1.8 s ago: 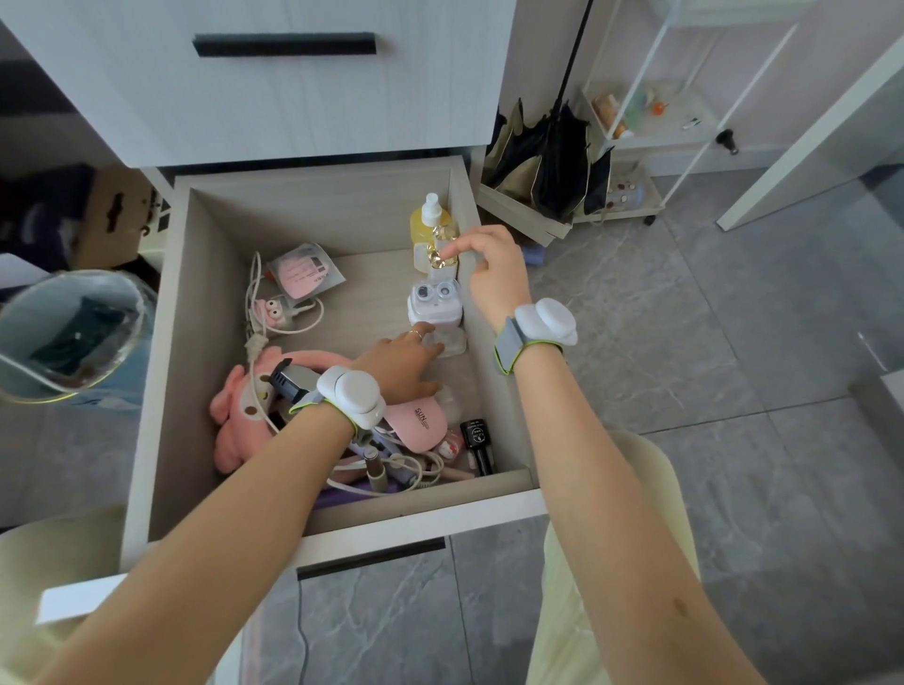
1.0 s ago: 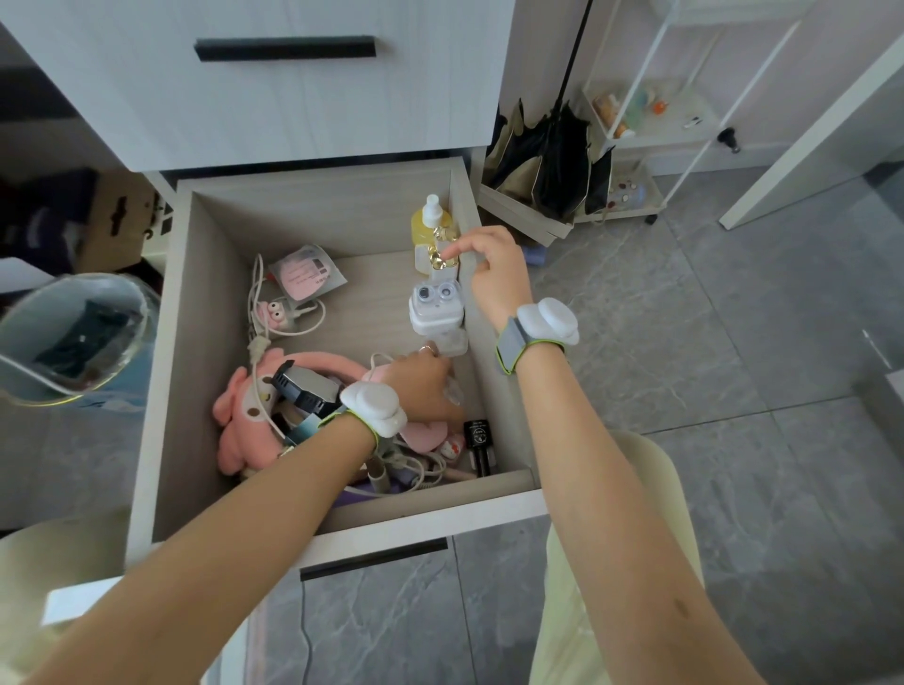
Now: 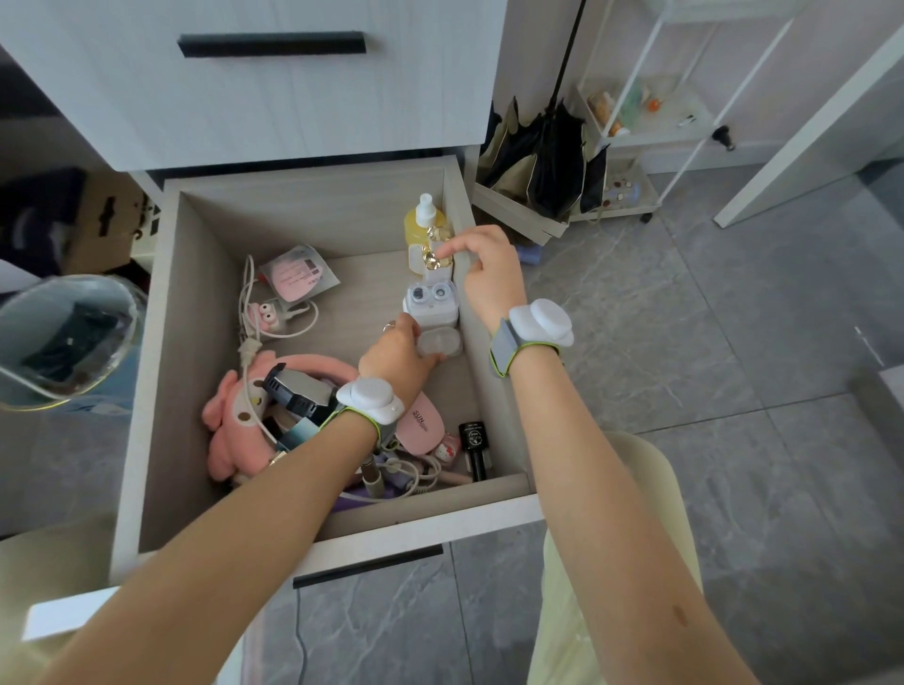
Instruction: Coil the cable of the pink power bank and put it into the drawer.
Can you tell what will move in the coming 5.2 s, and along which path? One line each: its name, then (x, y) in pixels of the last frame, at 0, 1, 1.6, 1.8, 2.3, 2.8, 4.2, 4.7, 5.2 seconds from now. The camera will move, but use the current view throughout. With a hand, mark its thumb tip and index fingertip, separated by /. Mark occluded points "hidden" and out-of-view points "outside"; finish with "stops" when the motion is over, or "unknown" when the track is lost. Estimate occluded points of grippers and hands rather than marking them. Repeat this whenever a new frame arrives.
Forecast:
red contact lens case: (446, 449) (446, 449) (446, 449) (446, 449) (445, 449) (459, 439) (430, 291) stops
left hand: (439, 351)/(412, 336) (444, 346)/(418, 332) (412, 373)/(419, 361) (441, 438)/(455, 410) (441, 444)/(447, 423) (453, 456)/(465, 420) (422, 307)/(416, 275) (444, 313)/(415, 276) (439, 328)/(407, 274)
right hand: (483, 276)/(440, 260) (484, 279)/(438, 261) (473, 278)/(430, 271) (474, 279)/(431, 272) (472, 278)/(431, 274) (473, 278)/(433, 273) (483, 266)/(473, 216) (480, 264)/(469, 226) (479, 260)/(471, 225)

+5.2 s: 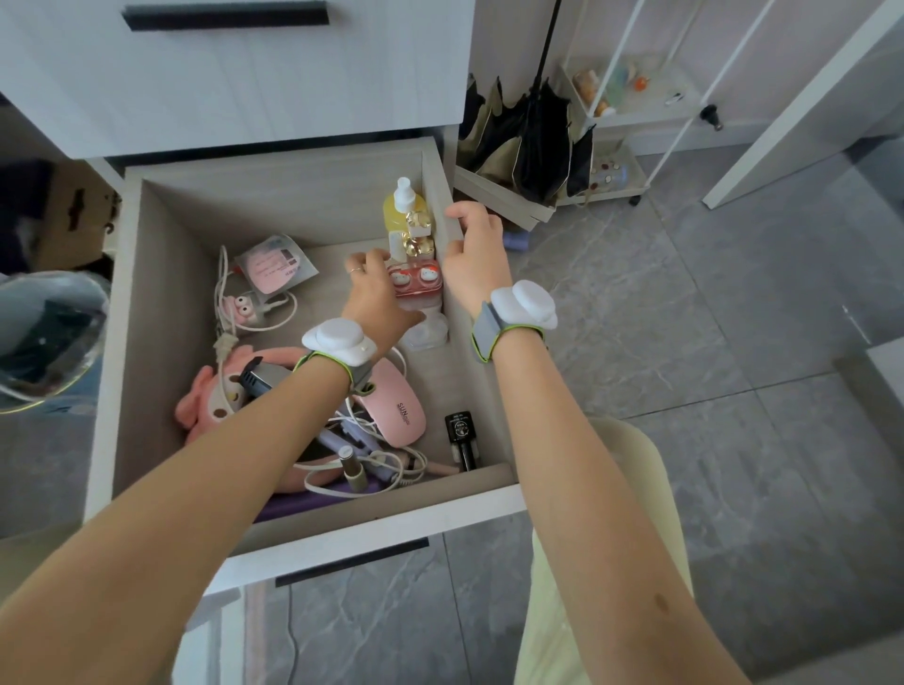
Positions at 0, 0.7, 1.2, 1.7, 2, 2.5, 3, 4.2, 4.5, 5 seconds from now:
pink power bank with white cable: (391, 403) (391, 403) (339, 401) (282, 343) (294, 345) (289, 355) (250, 331) (286, 318) (79, 357) hidden
left hand: (421, 317)/(386, 262) (283, 343)/(308, 335) (315, 359)/(334, 351) (315, 301)/(325, 291) (275, 301)/(294, 281) (291, 294)/(297, 287) (332, 318)/(318, 281) (319, 366)/(342, 322) (294, 392)/(310, 372) (218, 373)/(196, 321)
right hand: (459, 245)/(450, 209) (387, 381)/(400, 387) (358, 430)/(381, 359) (334, 348)/(318, 313) (342, 347)/(349, 275) (333, 359)/(335, 332) (320, 322)/(325, 275) (350, 277)/(332, 264) (295, 232)/(295, 171) outside

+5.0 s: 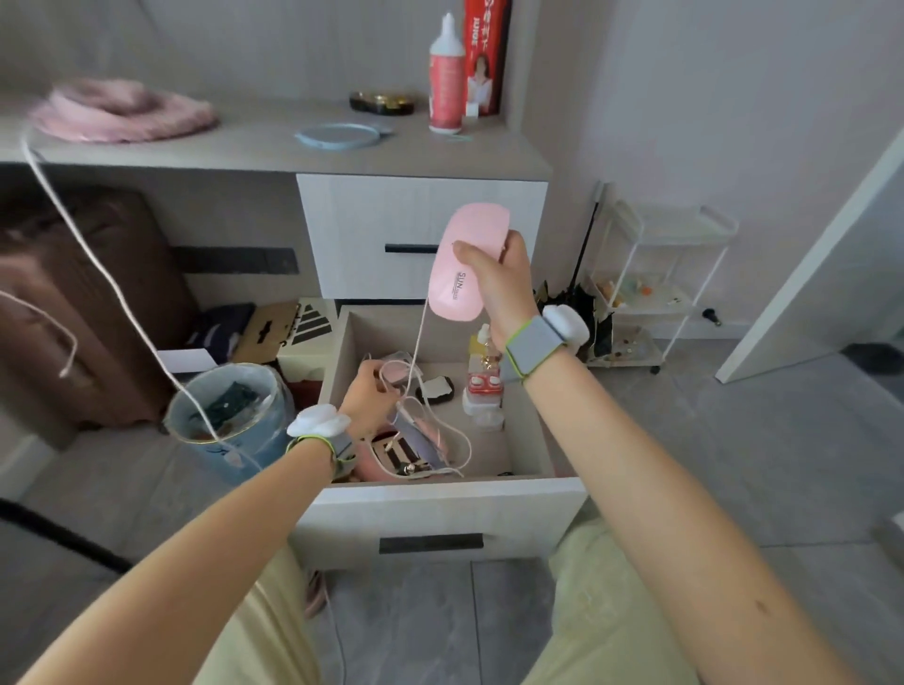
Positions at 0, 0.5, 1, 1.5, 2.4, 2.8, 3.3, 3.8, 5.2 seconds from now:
pink power bank with white cable: (468, 261) (443, 189) (425, 100) (451, 146) outside (490, 328) (503, 370) (469, 347) (484, 405)
left hand: (392, 393)/(386, 368) (360, 378)/(363, 363) (418, 329)/(432, 330) (314, 119)/(348, 124) (478, 202)/(520, 236) (412, 369)/(429, 361) (417, 448)/(428, 465) (457, 394)/(482, 464) (470, 441)/(485, 466)
right hand: (456, 248)/(479, 236) (422, 172)/(451, 163) (417, 81)/(445, 63) (447, 107)/(436, 105) outside (464, 300)/(455, 296) (492, 352)/(489, 352) (498, 338)/(481, 308) (514, 385)/(504, 399)

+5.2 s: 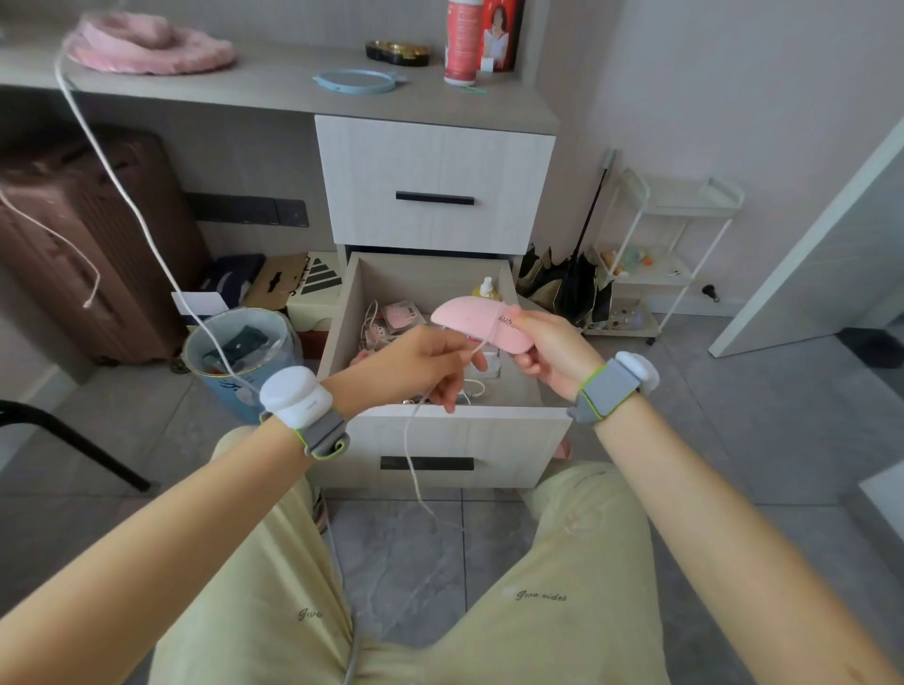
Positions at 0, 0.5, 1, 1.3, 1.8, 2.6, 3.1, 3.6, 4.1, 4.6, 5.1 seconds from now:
pink power bank with white cable: (482, 323) (474, 320) (453, 415) (468, 423) (473, 354) (444, 391) (457, 411) (469, 353) (464, 332) (464, 331) (440, 385)
left hand: (468, 350)/(480, 372) (472, 369)/(477, 397) (449, 385)/(436, 395) (444, 370)/(438, 394) (457, 382)/(462, 406) (436, 391)/(438, 390) (436, 342)/(409, 368) (448, 368)/(446, 396) (462, 389)/(474, 410) (458, 395)/(469, 416) (430, 400)/(430, 407)
right hand: (510, 310)/(500, 323) (506, 308)/(505, 332) (461, 371)/(445, 378) (468, 384)/(475, 406) (495, 336)/(493, 351) (461, 352)/(439, 361) (469, 371)/(464, 388) (490, 331)/(488, 348) (500, 319)/(495, 336) (501, 326)/(484, 332) (468, 353)/(445, 363)

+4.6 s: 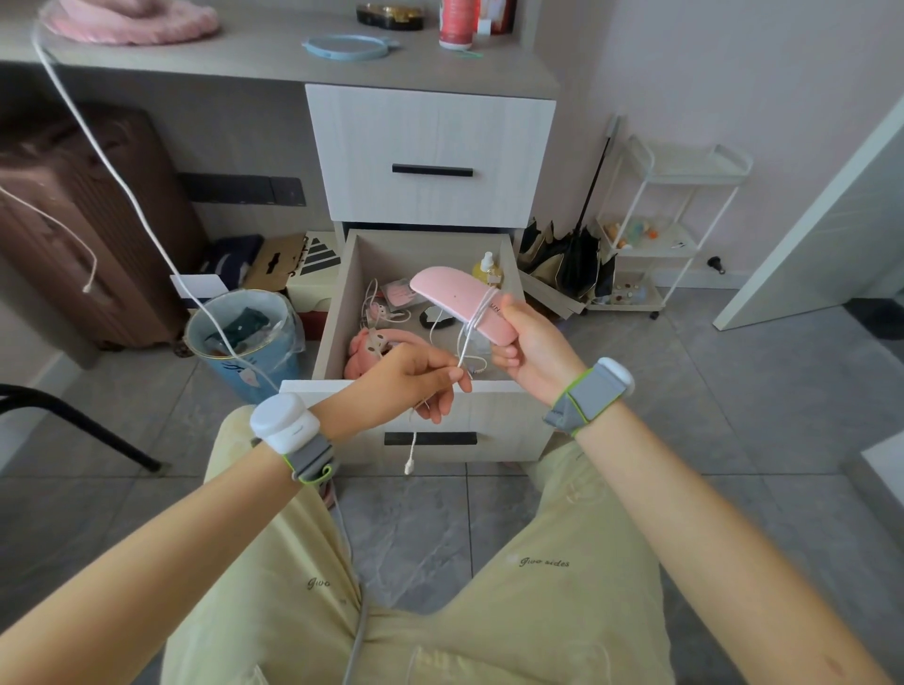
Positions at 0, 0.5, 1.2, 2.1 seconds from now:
pink power bank with white cable: (463, 304) (440, 359) (453, 375) (449, 386)
left hand: (458, 369)/(470, 389) (430, 374)/(431, 381) (438, 336)/(437, 361) (427, 388)/(450, 375)
right hand: (501, 298)/(484, 305) (468, 326)/(445, 336) (469, 339)/(457, 350) (461, 345)/(445, 356)

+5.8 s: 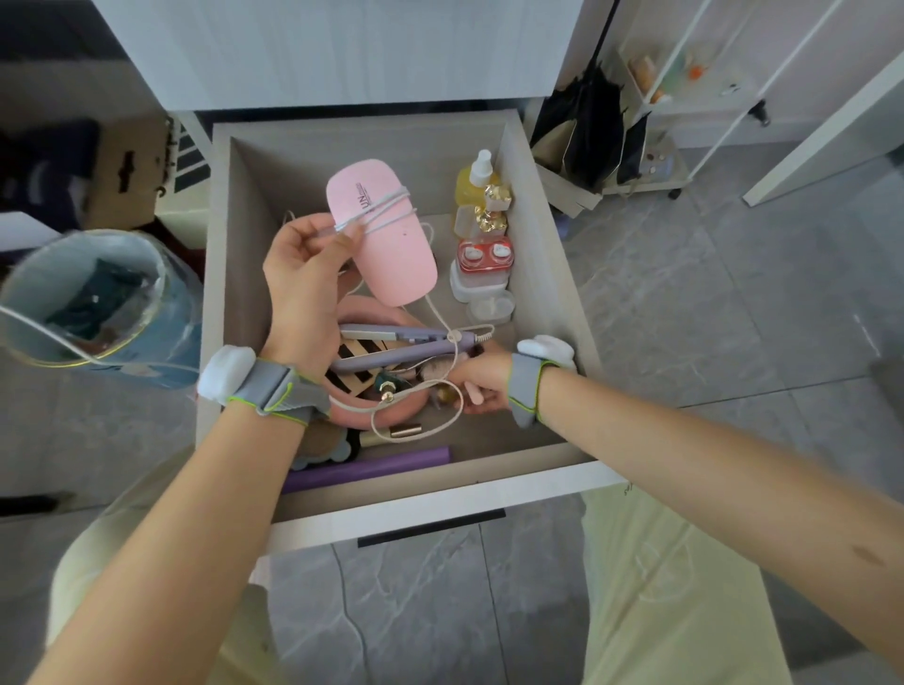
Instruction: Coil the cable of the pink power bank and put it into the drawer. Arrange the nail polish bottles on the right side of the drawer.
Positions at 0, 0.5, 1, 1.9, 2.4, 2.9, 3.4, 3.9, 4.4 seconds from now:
pink power bank with white cable: (381, 232) (394, 260) (445, 362) (510, 400) stops
black nail polish bottle: hidden hidden hidden (482, 308) (475, 303) (471, 283) (472, 274) (474, 268) (475, 262)
pale pink nail polish bottle: (473, 393) (475, 345) (505, 330) stops
lavender hair straightener with white cord: (404, 346) (404, 346) (404, 346) (404, 346) (404, 346) (403, 338) (378, 332) (395, 336) (376, 301)
left hand: (355, 227)/(341, 225) (372, 243)/(357, 239) (433, 334)/(423, 321) (491, 401)/(488, 395) (464, 406)/(475, 378) (465, 368)/(462, 342) (436, 338)/(409, 323) (449, 351)/(453, 342) (401, 262)/(406, 227)
right hand: (442, 390)/(447, 390) (473, 356)/(471, 335) (510, 317)/(507, 317) (492, 310)/(464, 295) (476, 313)/(454, 294) (468, 295)/(458, 273) (466, 284)/(455, 254) (476, 269)/(469, 246) (476, 260)/(471, 241)

